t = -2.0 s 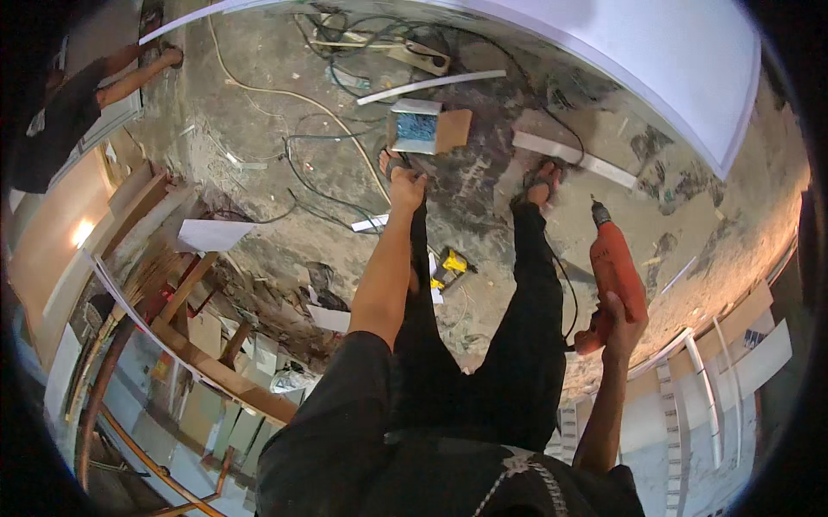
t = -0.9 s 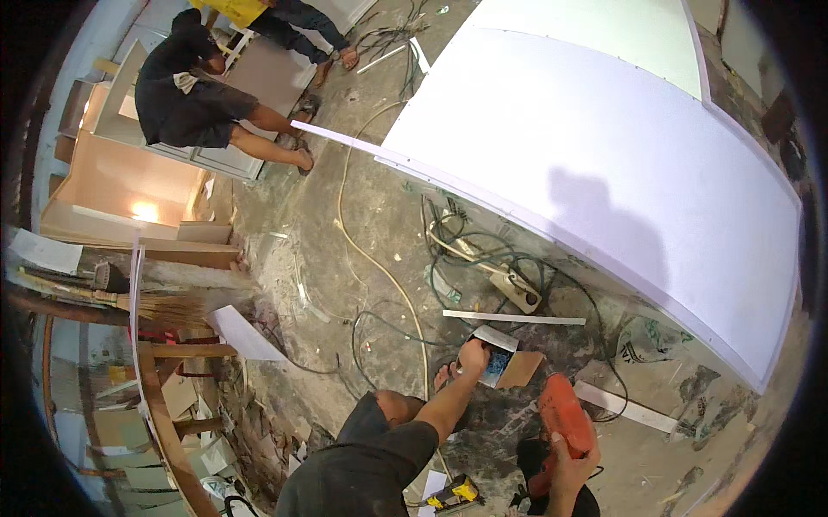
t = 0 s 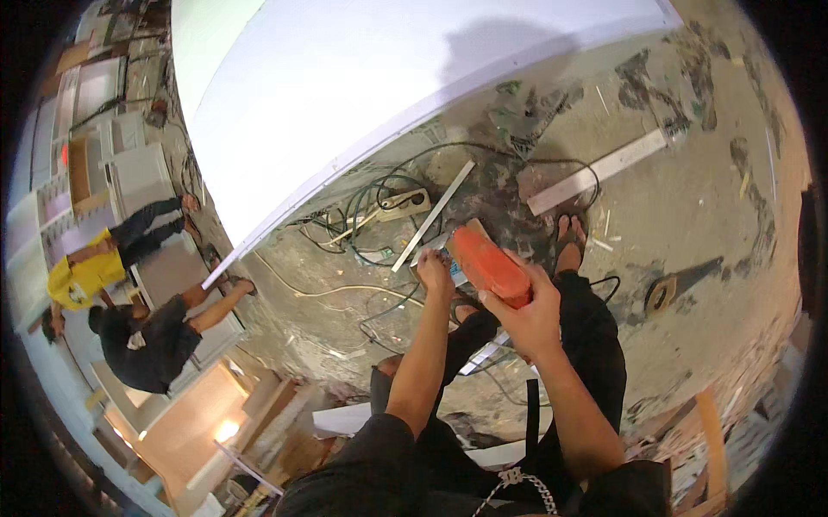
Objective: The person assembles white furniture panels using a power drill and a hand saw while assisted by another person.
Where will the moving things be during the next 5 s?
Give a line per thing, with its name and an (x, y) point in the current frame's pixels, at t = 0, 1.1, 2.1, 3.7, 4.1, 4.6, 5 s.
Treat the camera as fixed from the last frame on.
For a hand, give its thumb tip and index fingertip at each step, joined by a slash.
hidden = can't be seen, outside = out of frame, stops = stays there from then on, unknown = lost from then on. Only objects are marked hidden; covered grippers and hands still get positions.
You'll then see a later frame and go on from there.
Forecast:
orange corded power drill: (489, 265) (415, 368) (486, 364) (522, 363) (526, 362) (447, 326) (339, 279)
small metal screw: hidden (379, 269) (409, 236) (480, 219) (477, 212) (348, 214) (322, 189)
left hand: (428, 246)/(431, 246) (366, 266)/(376, 260) (399, 234)/(419, 231) (340, 170)/(335, 157) (339, 176)/(337, 160) (343, 177)/(336, 165) (354, 185)/(349, 169)
right hand: (488, 297)/(509, 255) (414, 405)/(442, 358) (480, 411)/(521, 354) (502, 408)/(548, 364) (508, 410)/(554, 362) (456, 379)/(488, 320) (313, 325)/(363, 276)

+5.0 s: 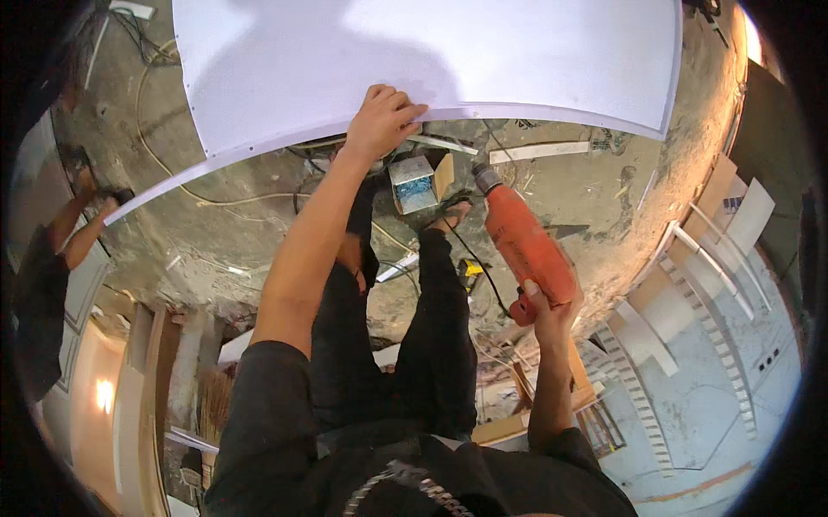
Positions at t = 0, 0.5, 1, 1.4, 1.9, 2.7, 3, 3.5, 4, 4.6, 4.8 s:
orange corded power drill: (527, 246) (526, 211) (522, 205) (520, 200) (510, 183) (520, 170) (522, 175) (524, 171) (530, 162) (530, 164) (544, 165)
small metal screw: (459, 143) (454, 116) (452, 115) (451, 114) (441, 107) (448, 117) (442, 116) (440, 116) (441, 113) (452, 116) (456, 116)
left hand: (415, 124)/(425, 109) (420, 121)/(428, 110) (421, 121)/(428, 110) (423, 120)/(428, 109) (423, 123)/(428, 111) (431, 115)/(444, 117) (454, 126)/(439, 101) (446, 118)/(452, 105) (445, 121)/(451, 105) (453, 124)/(451, 102) (459, 126)/(437, 98)
right hand: (529, 282)/(550, 246) (530, 245)/(554, 207) (521, 239)/(550, 199) (519, 236)/(548, 199) (502, 210)/(534, 174) (520, 198)/(541, 162) (519, 203)/(542, 162) (523, 198)/(545, 164) (527, 187)/(550, 160) (537, 196)/(559, 153) (551, 197)/(570, 158)

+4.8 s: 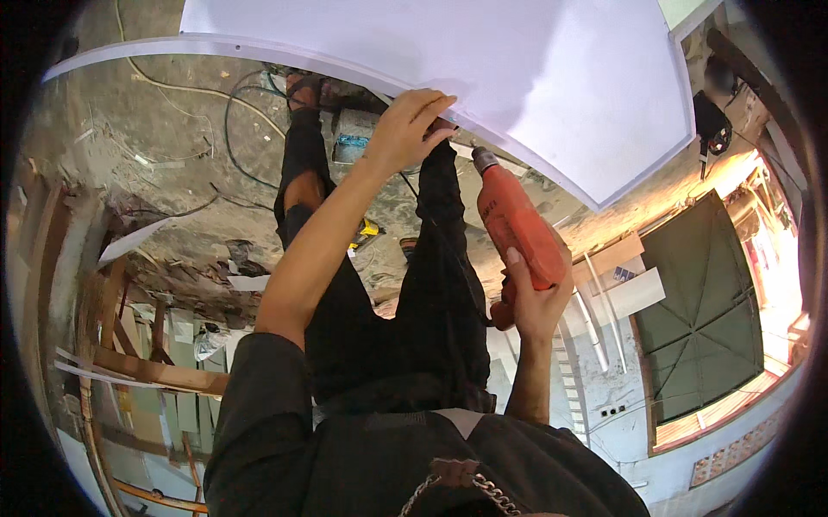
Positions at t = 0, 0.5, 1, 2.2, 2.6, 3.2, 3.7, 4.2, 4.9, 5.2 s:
orange corded power drill: (517, 224) (531, 235) (522, 243) (505, 246) (508, 238) (511, 225) stops
small metal screw: (457, 127) (447, 112) (431, 124) (430, 122) (455, 126) (452, 122) (452, 127) (458, 131) stops
left hand: (452, 135)/(452, 102) (463, 123)/(453, 108) (450, 134)/(451, 128) (447, 136)/(453, 135) (458, 129)/(467, 128) (456, 125)/(465, 122) (450, 119)/(464, 114) (455, 121)/(470, 110) (461, 125)/(466, 116) (460, 121)/(466, 116)
right hand: (512, 255)/(539, 228) (526, 263)/(550, 239) (513, 275)/(541, 246) (495, 284)/(528, 245) (499, 271)/(531, 237) (503, 259)/(533, 225) stops

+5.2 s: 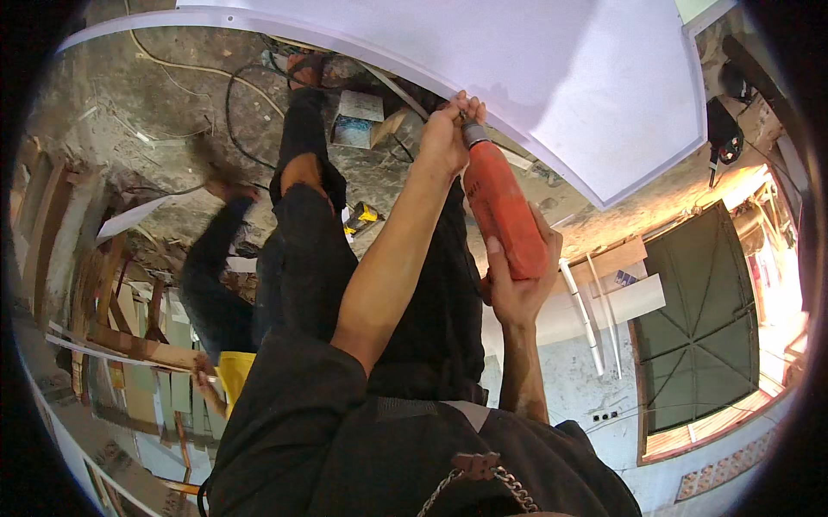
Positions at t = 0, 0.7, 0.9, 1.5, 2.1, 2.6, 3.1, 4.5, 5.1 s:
orange corded power drill: (503, 207) (511, 198) (515, 193) (519, 190) (525, 189) (515, 195) (501, 204) (507, 189) (509, 185)
small metal screw: (462, 111) (464, 110) (464, 110) (459, 107) (453, 106) (447, 106) (447, 106) (443, 113) (446, 114)
left hand: (458, 102)/(464, 97) (459, 99)/(466, 98) (456, 99)/(464, 99) (429, 102)/(422, 76) (411, 83)/(431, 72) (409, 81)/(427, 77) (412, 79)/(427, 75) (400, 90)/(414, 83) (400, 90)/(418, 81)
right hand: (492, 241)/(532, 208) (503, 229)/(535, 197) (508, 225)/(537, 189) (510, 221)/(540, 184) (522, 212)/(542, 185) (522, 216)/(539, 197) (497, 223)/(518, 198) (510, 227)/(522, 167) (511, 223)/(523, 164)

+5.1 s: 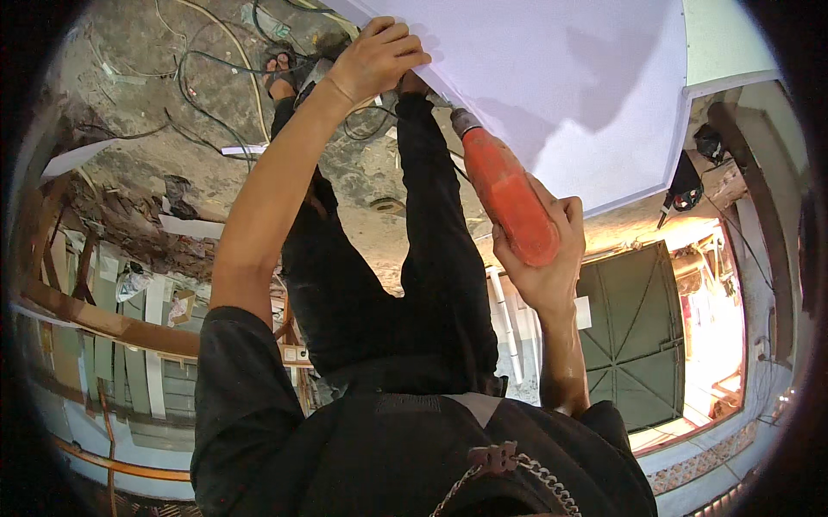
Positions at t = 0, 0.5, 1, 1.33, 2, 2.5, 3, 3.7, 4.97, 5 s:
orange corded power drill: (508, 195) (507, 194) (503, 192) (496, 186) (495, 183) (487, 181) (485, 176) (482, 173) (490, 245) (482, 248)
left hand: (404, 64)/(427, 60) (406, 63)/(427, 58) (409, 65)/(430, 58) (409, 64)/(430, 58) (408, 64)/(431, 59) (412, 63)/(432, 58) (414, 62)/(433, 59) (415, 61)/(433, 58) (368, 91)/(358, 63) (359, 97)/(350, 78)
right hand: (499, 235)/(529, 177) (498, 233)/(527, 176) (493, 231)/(523, 175) (489, 226)/(517, 166) (487, 221)/(515, 164) (481, 222)/(508, 163) (481, 212)/(508, 159) (478, 211)/(504, 157) (482, 283)/(515, 243) (475, 284)/(507, 245)

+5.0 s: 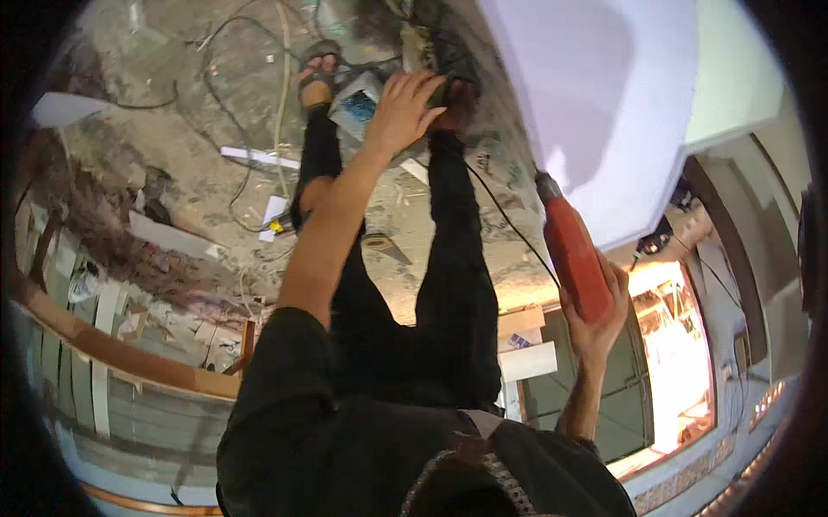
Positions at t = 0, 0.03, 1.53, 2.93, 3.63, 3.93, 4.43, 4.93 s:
orange corded power drill: (576, 256) (567, 259) (457, 217) (490, 274) (563, 262) (559, 222) (570, 136) (574, 144)
small metal screw: hidden hidden hidden (373, 101) (465, 66) outside outside outside
left hand: (442, 108)/(444, 78) (422, 113)/(419, 92) (339, 121)/(343, 117) (347, 92)/(369, 90) (464, 77)/(479, 82) outside outside outside
right hand: (566, 291)/(598, 253) (559, 294)/(590, 255) (454, 262)/(475, 202) (474, 346)/(519, 264) (551, 330)/(577, 261) (540, 302)/(572, 227) (583, 234)/(566, 179) (579, 235)/(587, 190)

